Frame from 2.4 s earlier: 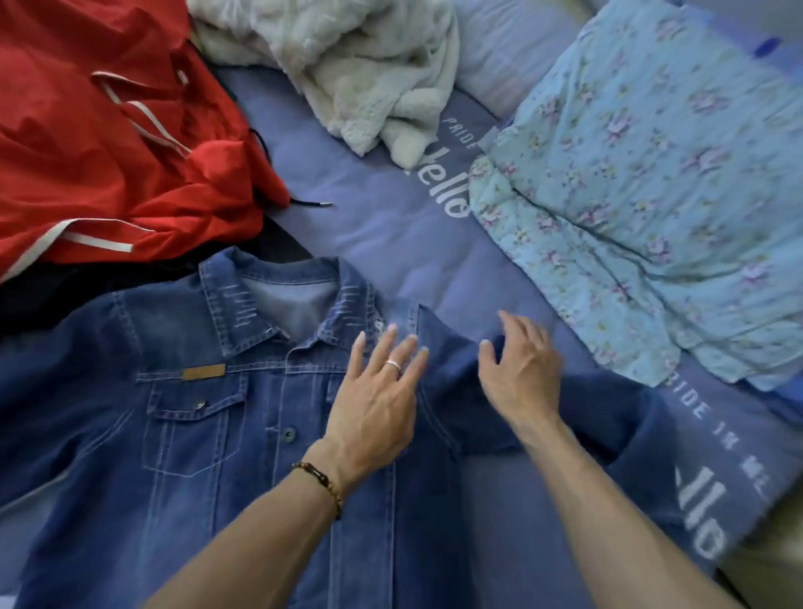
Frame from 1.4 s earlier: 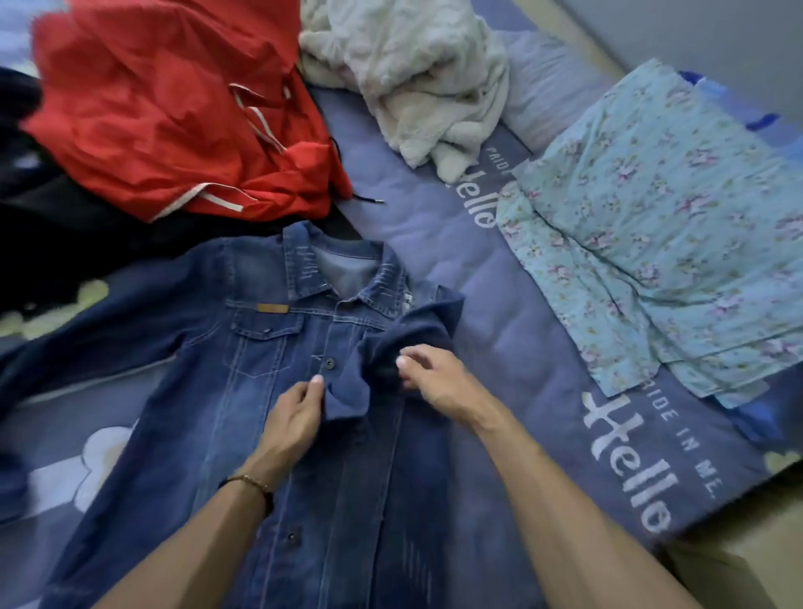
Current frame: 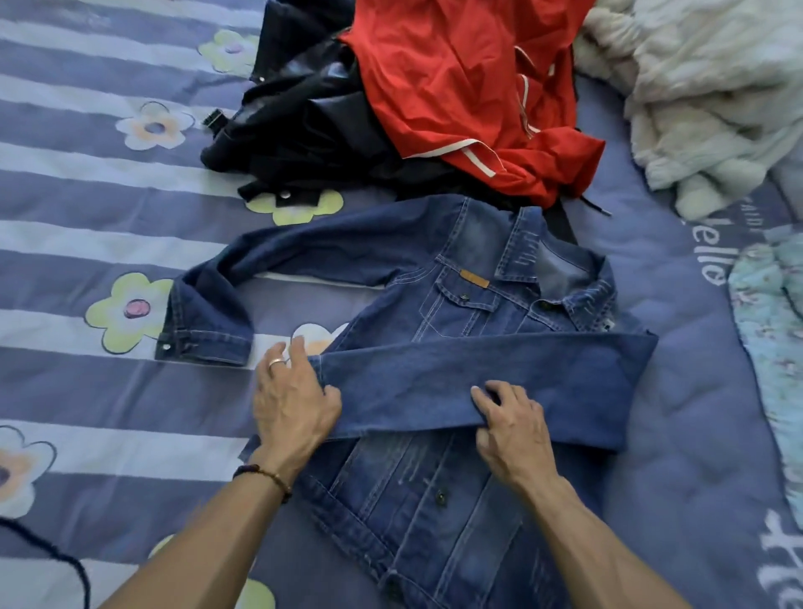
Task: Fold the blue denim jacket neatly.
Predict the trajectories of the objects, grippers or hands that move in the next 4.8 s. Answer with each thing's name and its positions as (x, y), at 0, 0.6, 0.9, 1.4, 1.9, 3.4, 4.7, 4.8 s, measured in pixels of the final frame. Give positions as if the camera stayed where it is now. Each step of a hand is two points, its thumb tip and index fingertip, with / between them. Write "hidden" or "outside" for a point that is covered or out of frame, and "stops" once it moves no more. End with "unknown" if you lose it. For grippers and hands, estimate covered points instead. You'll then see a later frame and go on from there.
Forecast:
blue denim jacket: (470, 402) (471, 403) (467, 405) (459, 404) (466, 401) (481, 385) (481, 399) (478, 406)
left hand: (326, 390)/(300, 345) (487, 393)/(478, 354) (508, 396)/(492, 356) (592, 452)/(598, 403) (533, 407)/(524, 368) (416, 273)/(422, 269) (454, 365)/(453, 365) (462, 367)/(446, 371)
right hand: (481, 436)/(476, 403) (563, 366)/(585, 338) (617, 349)/(614, 336) (667, 321)/(688, 327) (565, 340)/(572, 341) (489, 349)/(487, 329) (546, 425)/(538, 437) (537, 435)/(533, 456)

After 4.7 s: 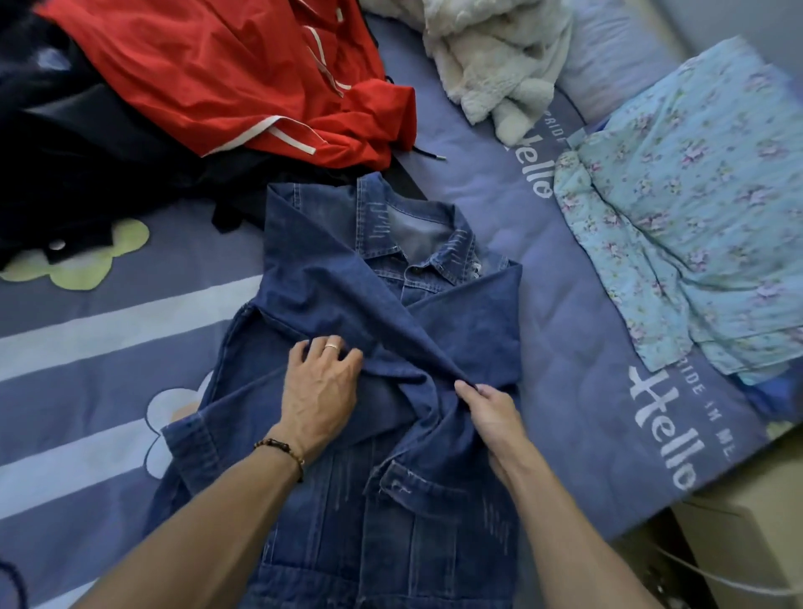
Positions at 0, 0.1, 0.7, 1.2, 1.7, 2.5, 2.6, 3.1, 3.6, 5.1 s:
blue denim jacket: (389, 383) (389, 393) (380, 409) (387, 406) (360, 383) (348, 340) (355, 346) (348, 379) (396, 393) (401, 396)
left hand: (349, 365)/(348, 364) (356, 366)/(342, 376) (412, 490)/(414, 514) (390, 437)/(372, 474) (287, 374)/(276, 343) (259, 298)/(232, 291) (250, 303)/(225, 307) (219, 442)/(194, 429) (373, 465)/(358, 457) (327, 439)/(279, 420)
right hand: (452, 384)/(449, 398) (447, 397)/(451, 415) (469, 483)/(501, 501) (454, 401)/(459, 399) (379, 312)/(391, 305) (256, 244)/(254, 208) (278, 304)/(262, 263) (277, 307)/(221, 292) (383, 301)/(355, 293) (318, 403)/(274, 381)

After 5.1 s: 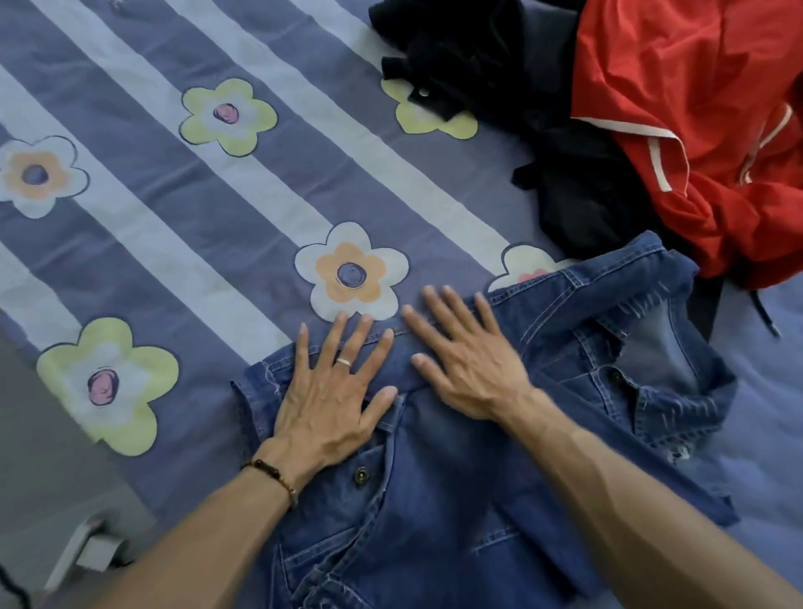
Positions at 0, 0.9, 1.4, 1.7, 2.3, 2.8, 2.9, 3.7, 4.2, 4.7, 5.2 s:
blue denim jacket: (470, 439) (465, 445) (480, 447) (460, 416) (464, 400) (467, 408) (468, 406) (441, 420) (455, 415) (489, 397) (502, 391)
left hand: (388, 384)/(382, 329) outside/(440, 541) (388, 533)/(397, 536) (360, 506)/(363, 499) (483, 495)/(491, 440) (433, 391)/(451, 362) (387, 393)/(408, 352) (243, 427)/(295, 406) (255, 394)/(312, 399) (379, 369)/(408, 365) (404, 321)/(416, 316)
right hand: (415, 355)/(412, 303) outside/(591, 520) (623, 489)/(617, 489) (565, 417)/(563, 416) (602, 424)/(641, 382) (521, 447)/(569, 443) (469, 456)/(520, 459) (276, 491)/(303, 494) (247, 586)/(316, 507) (406, 550)/(403, 519) (465, 523)/(426, 540)

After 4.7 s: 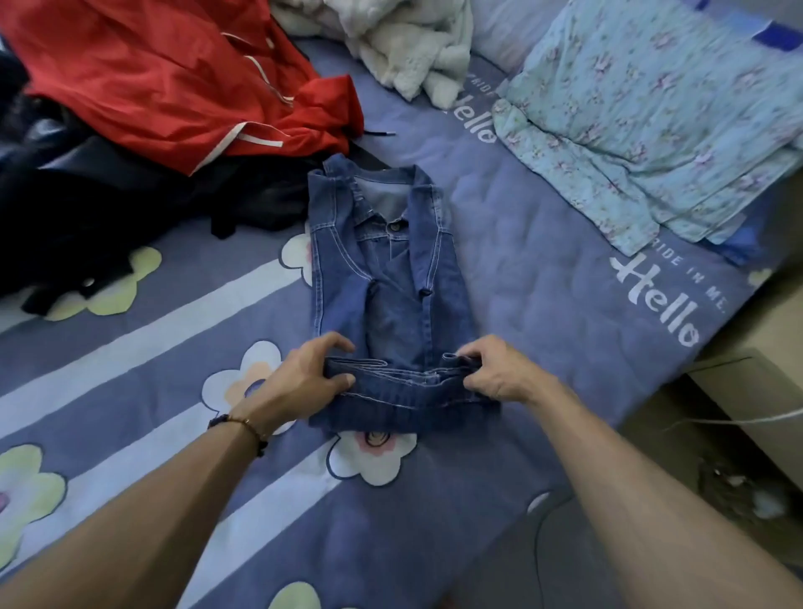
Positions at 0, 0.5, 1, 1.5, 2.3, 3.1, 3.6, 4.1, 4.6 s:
blue denim jacket: (391, 301) (390, 295) (389, 293) (392, 295) (460, 387) (456, 340) (418, 311) (412, 314) (416, 309)
left hand: (352, 377)/(355, 354) (319, 352)/(317, 342) (356, 382)/(353, 359) (354, 375)/(350, 343) (426, 396)/(494, 330) (409, 329)/(438, 344) (336, 295)/(336, 299) (311, 285)/(321, 311) (344, 354)/(368, 385)
right hand: (476, 383)/(457, 382) (467, 345)/(474, 374) (467, 348)/(479, 364) (416, 401)/(403, 368) (558, 475)/(520, 451) (522, 346)/(505, 343) (411, 246)/(429, 224) (429, 226)/(445, 257) (483, 271)/(502, 298)

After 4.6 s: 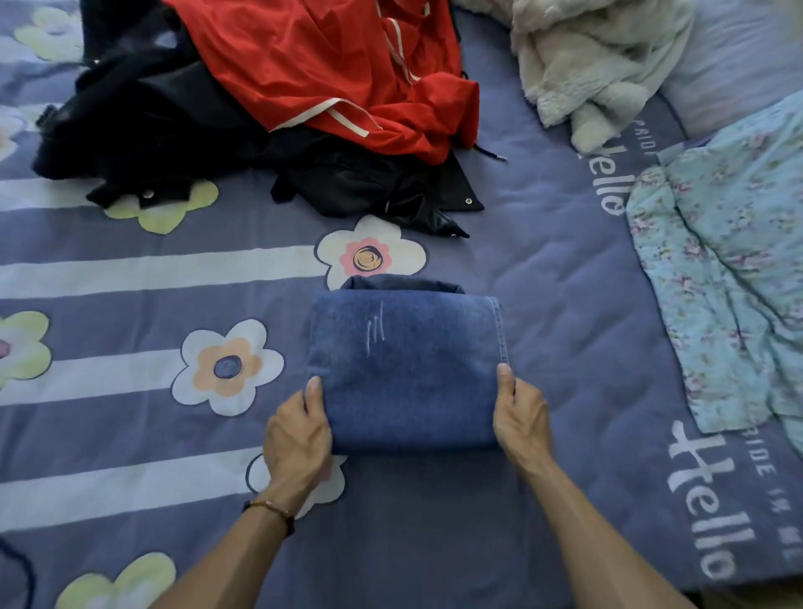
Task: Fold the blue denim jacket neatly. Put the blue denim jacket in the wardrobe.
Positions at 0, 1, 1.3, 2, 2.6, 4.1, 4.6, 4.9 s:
blue denim jacket: (408, 370) (411, 373) (421, 387) hidden hidden hidden hidden hidden
left hand: (312, 378)/(319, 420) (359, 355)/(348, 304) (370, 365)/(361, 300) unknown
right hand: (503, 367)/(505, 408) (461, 370)/(477, 319) (486, 376)/(497, 331) unknown

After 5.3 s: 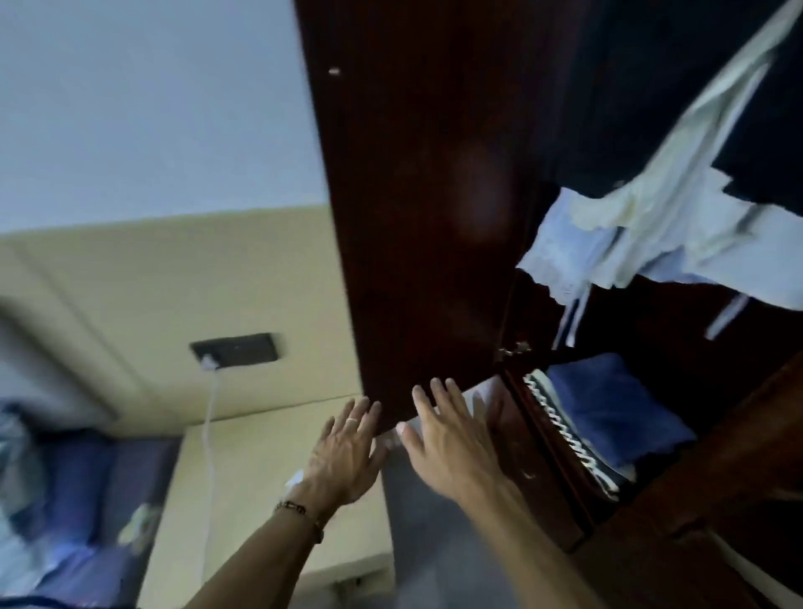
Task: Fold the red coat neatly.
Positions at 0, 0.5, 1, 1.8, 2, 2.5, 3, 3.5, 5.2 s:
left hand: (397, 439)/(373, 398) outside unknown
right hand: (400, 419)/(415, 378) outside unknown

